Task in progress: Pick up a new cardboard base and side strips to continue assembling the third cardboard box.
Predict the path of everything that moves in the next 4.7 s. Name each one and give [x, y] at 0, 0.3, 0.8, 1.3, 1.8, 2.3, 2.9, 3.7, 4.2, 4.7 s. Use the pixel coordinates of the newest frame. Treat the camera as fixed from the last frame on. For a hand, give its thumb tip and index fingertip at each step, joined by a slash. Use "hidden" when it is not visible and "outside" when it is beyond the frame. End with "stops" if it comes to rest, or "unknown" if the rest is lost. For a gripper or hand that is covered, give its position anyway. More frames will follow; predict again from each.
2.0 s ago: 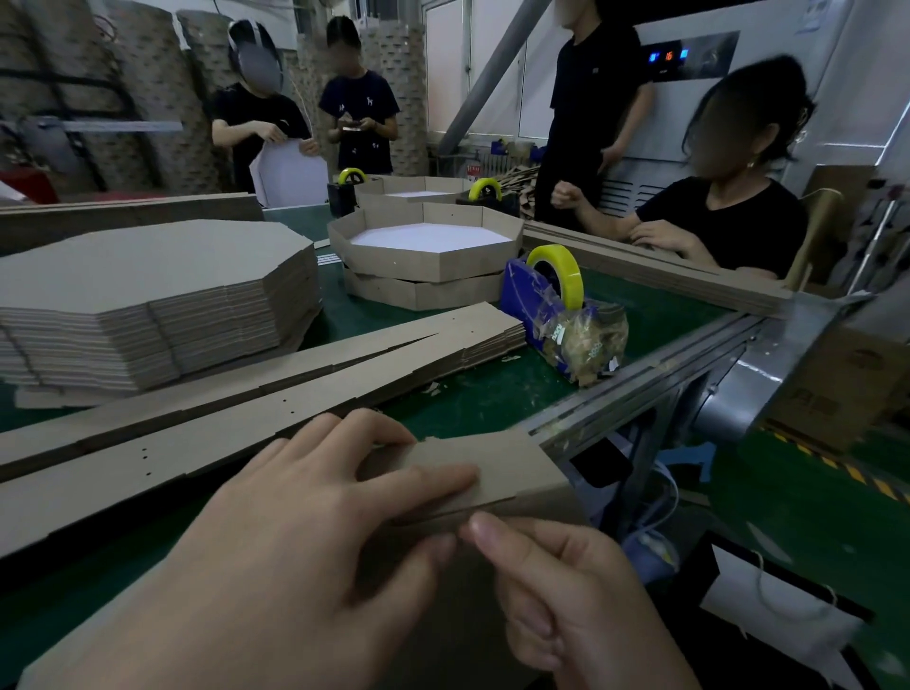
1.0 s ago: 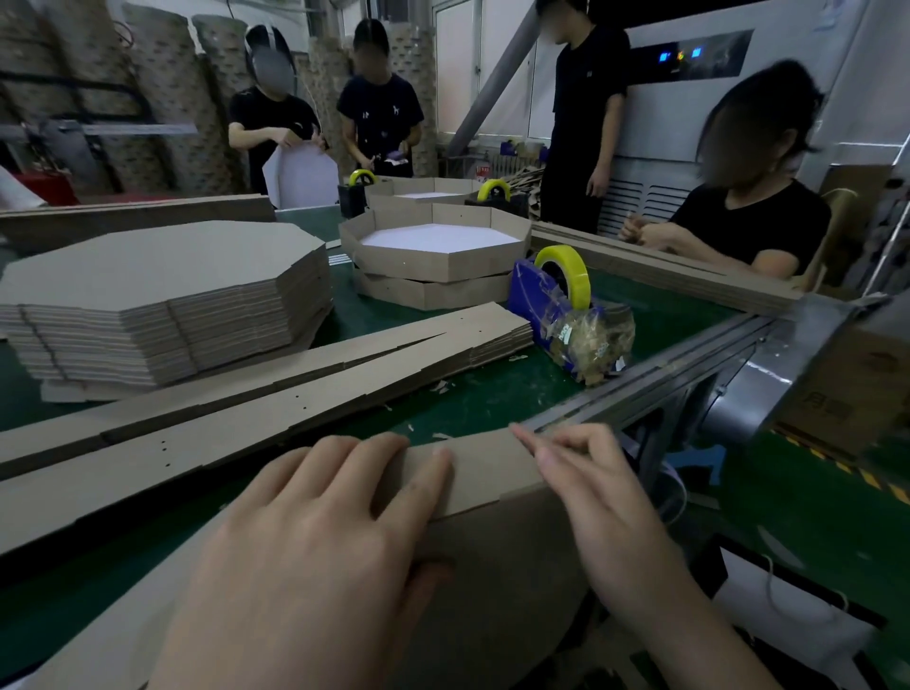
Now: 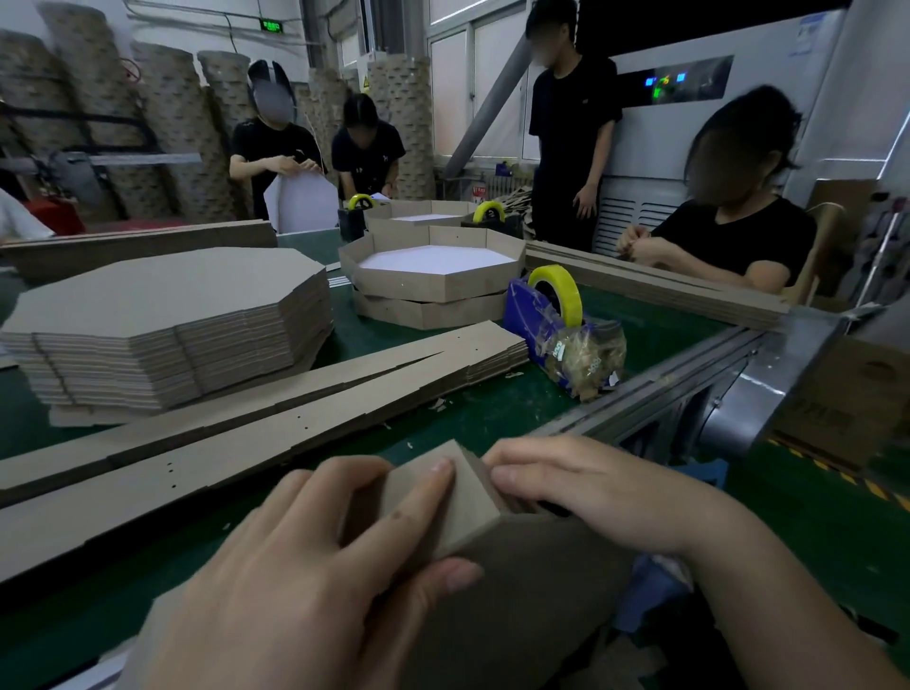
octagonal cardboard box tray: [462, 605] [458, 604] [451, 601] [434, 591] [448, 575] [446, 563] [447, 550] [456, 548] [449, 566] [439, 580]
left hand: [473, 553]/[466, 477] [440, 536]/[437, 460] [474, 536]/[472, 498] [436, 539]/[459, 499] [462, 532]/[475, 509] [455, 507]/[472, 491] [464, 516]/[480, 498] [462, 509]/[476, 489] [446, 516]/[465, 484] [439, 536]/[446, 510]
right hand: [489, 470]/[465, 496] [491, 463]/[489, 474] [479, 454]/[465, 466] [483, 441]/[484, 472] [462, 449]/[465, 472] [612, 292]/[608, 297] [592, 307]/[599, 311] [625, 359]/[624, 365] [527, 399]/[541, 406] [444, 511]/[452, 561]

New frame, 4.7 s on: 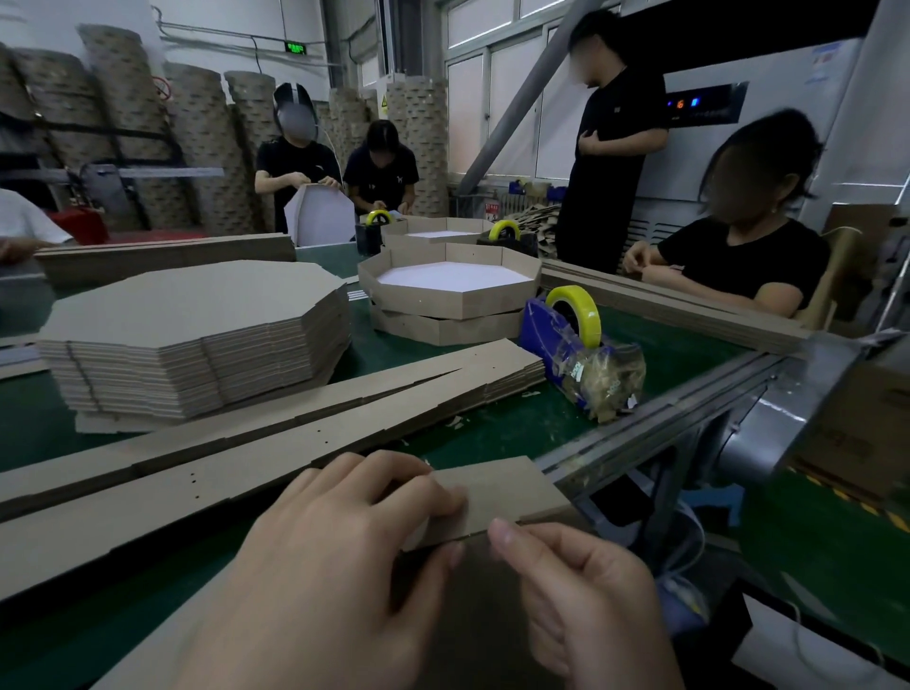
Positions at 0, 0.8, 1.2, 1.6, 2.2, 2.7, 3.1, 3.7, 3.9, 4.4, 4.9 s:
octagonal cardboard box tray: [469, 605] [476, 615] [473, 607] [469, 585] [455, 617] [472, 635] [450, 621] [446, 614] [445, 613] [452, 624] [450, 614]
left hand: [471, 560]/[475, 533] [507, 529]/[488, 559] [499, 546]/[471, 558] [450, 642]/[430, 529] [483, 545]/[476, 513] [519, 535]/[538, 454] [491, 524]/[509, 438] [486, 519]/[515, 466] [483, 509]/[519, 447] [492, 520]/[504, 451] [470, 547]/[477, 487]
right hand: [472, 534]/[482, 585] [463, 603]/[442, 619] [475, 560]/[497, 615] [538, 507]/[519, 460] [564, 457]/[534, 467] [493, 488]/[481, 493] [594, 366]/[578, 374] [616, 330]/[614, 331] [648, 352]/[658, 356] [622, 375]/[627, 385] [486, 534]/[460, 547]

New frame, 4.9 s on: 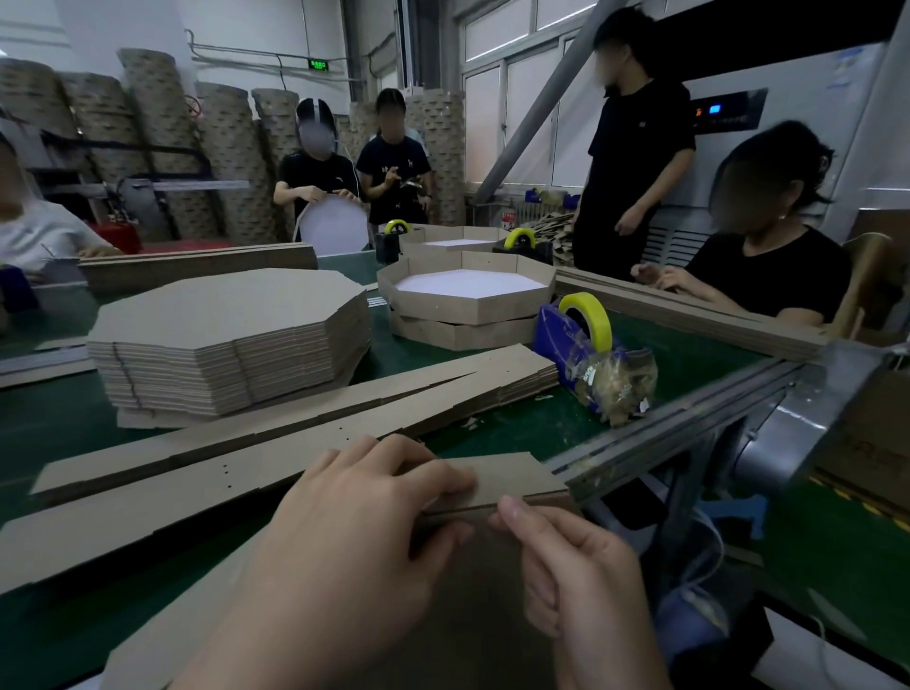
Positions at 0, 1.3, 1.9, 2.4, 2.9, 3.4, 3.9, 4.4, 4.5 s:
octagonal cardboard box tray: [462, 590] [462, 592] [478, 584] [484, 561] [506, 567] [505, 552] [493, 545] [499, 539] [507, 538]
left hand: [481, 530]/[488, 478] [517, 501]/[489, 473] [484, 626]/[471, 546] [467, 612]/[452, 518] [551, 523]/[536, 385] [531, 527]/[537, 426] [538, 521]/[521, 387] [534, 512]/[520, 388] [533, 512]/[523, 387]
right hand: [495, 517]/[472, 532] [479, 556]/[463, 586] [513, 463]/[504, 447] [529, 446]/[502, 454] [490, 440]/[489, 475] [486, 433]/[491, 474] [628, 328]/[634, 341] [610, 350]/[632, 358] [616, 350]/[630, 354]

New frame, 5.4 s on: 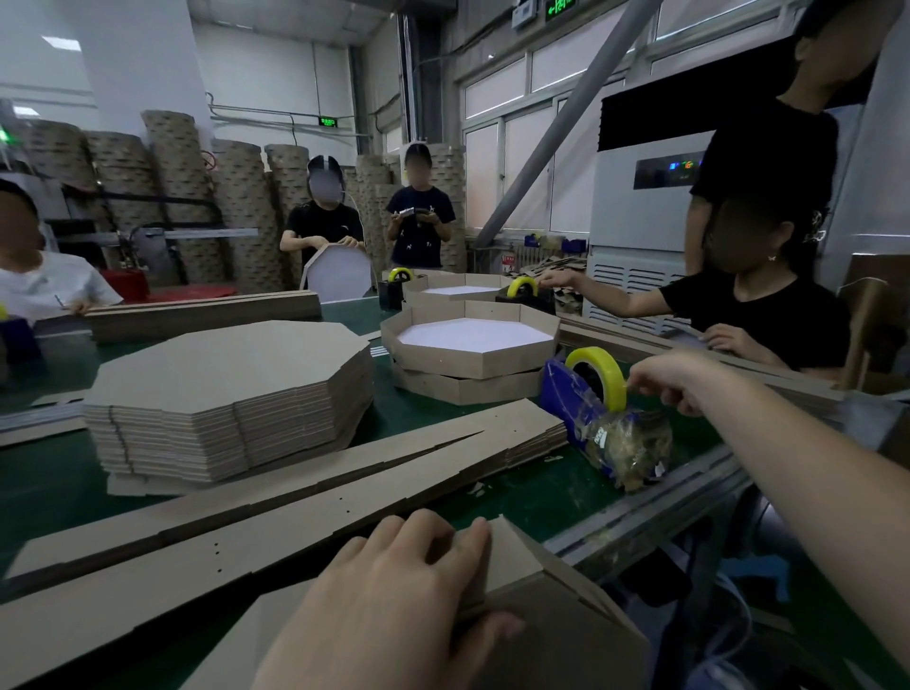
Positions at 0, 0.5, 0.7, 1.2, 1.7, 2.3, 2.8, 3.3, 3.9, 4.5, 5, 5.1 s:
octagonal cardboard box tray: [526, 640] [525, 636] [526, 641] [538, 658] [529, 679] [523, 684] outside outside [537, 683] [531, 678] [524, 687] [518, 686]
left hand: [548, 607]/[529, 471] [540, 613]/[527, 478] [542, 618]/[528, 477] [539, 663]/[553, 506] [565, 621]/[553, 481] [537, 618]/[544, 547] [537, 662]/[534, 571] [536, 653]/[537, 610] [548, 684]/[521, 629] [551, 634]/[517, 616] [553, 646]/[507, 615] [547, 674]/[501, 620]
right hand: [633, 392]/[645, 393] [638, 403]/[653, 405] [638, 399]/[647, 402] [674, 411]/[675, 420] [708, 479]/[723, 506] [548, 554]/[566, 573] [545, 556]/[567, 576] [533, 580]/[597, 606] [639, 401]/[642, 416] [655, 399]/[652, 401] [697, 460]/[724, 478] [701, 458]/[724, 490]

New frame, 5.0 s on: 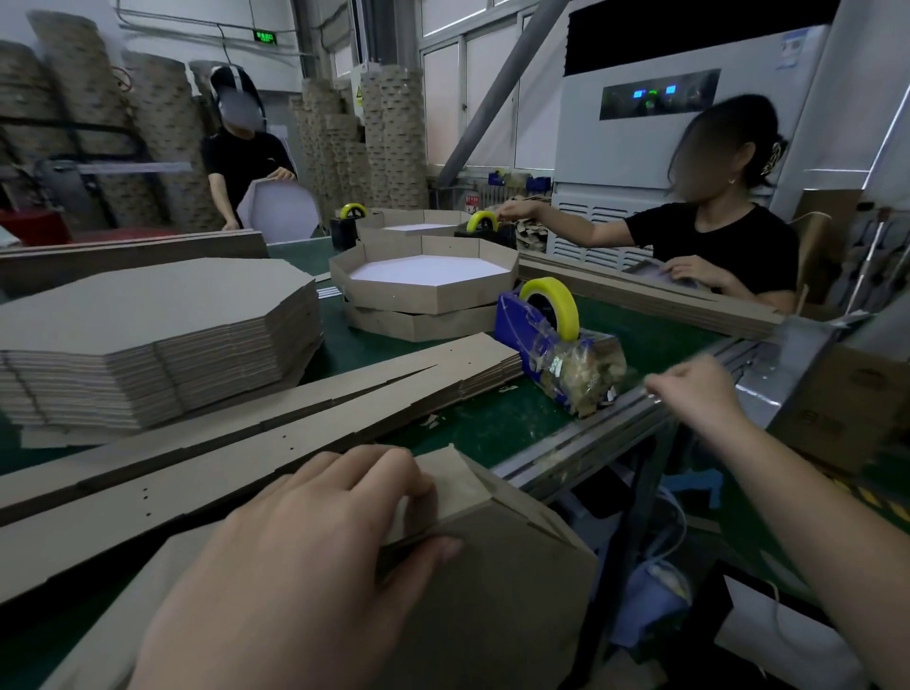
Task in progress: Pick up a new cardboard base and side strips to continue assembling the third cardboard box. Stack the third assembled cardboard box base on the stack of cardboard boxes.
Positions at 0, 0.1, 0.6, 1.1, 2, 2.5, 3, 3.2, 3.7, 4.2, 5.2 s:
octagonal cardboard box tray: [455, 598] [450, 598] [440, 606] [447, 612] [462, 617] [425, 679] [464, 421] [438, 77] [395, 176] [426, 232] [428, 249]
left hand: [486, 557]/[440, 533] [479, 584]/[433, 537] [485, 568]/[417, 468] [469, 569]/[466, 485] [461, 587]/[447, 486] outside/[429, 537] unknown
right hand: [644, 383]/[668, 398] [648, 380]/[667, 409] [459, 442]/[476, 465] [459, 458]/[481, 480] [435, 454]/[417, 486] [414, 655]/[351, 466] unknown

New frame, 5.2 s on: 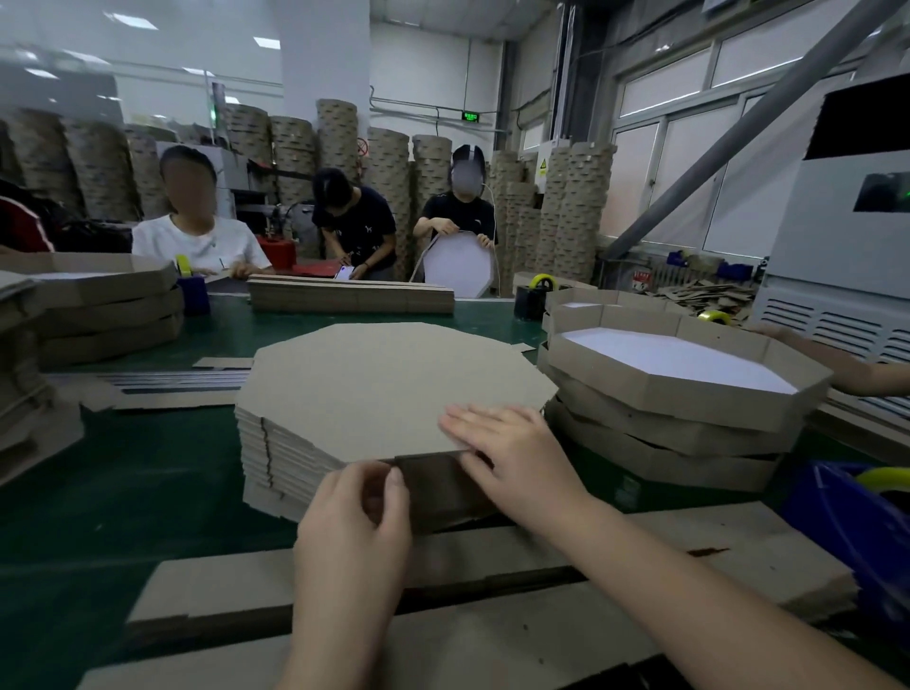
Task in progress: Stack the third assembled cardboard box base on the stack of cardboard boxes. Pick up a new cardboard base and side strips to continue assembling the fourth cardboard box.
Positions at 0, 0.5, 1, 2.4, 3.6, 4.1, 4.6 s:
flat octagonal cardboard base: [395, 384] [474, 517] outside outside outside outside outside
long cardboard side strip: [498, 636] [498, 636] [498, 636] [603, 620] outside [905, 679] outside
left hand: [397, 467]/[399, 483] [267, 532]/[187, 491] unknown
right hand: [453, 449]/[434, 417] outside/[392, 679] outside/[673, 653] outside outside outside outside

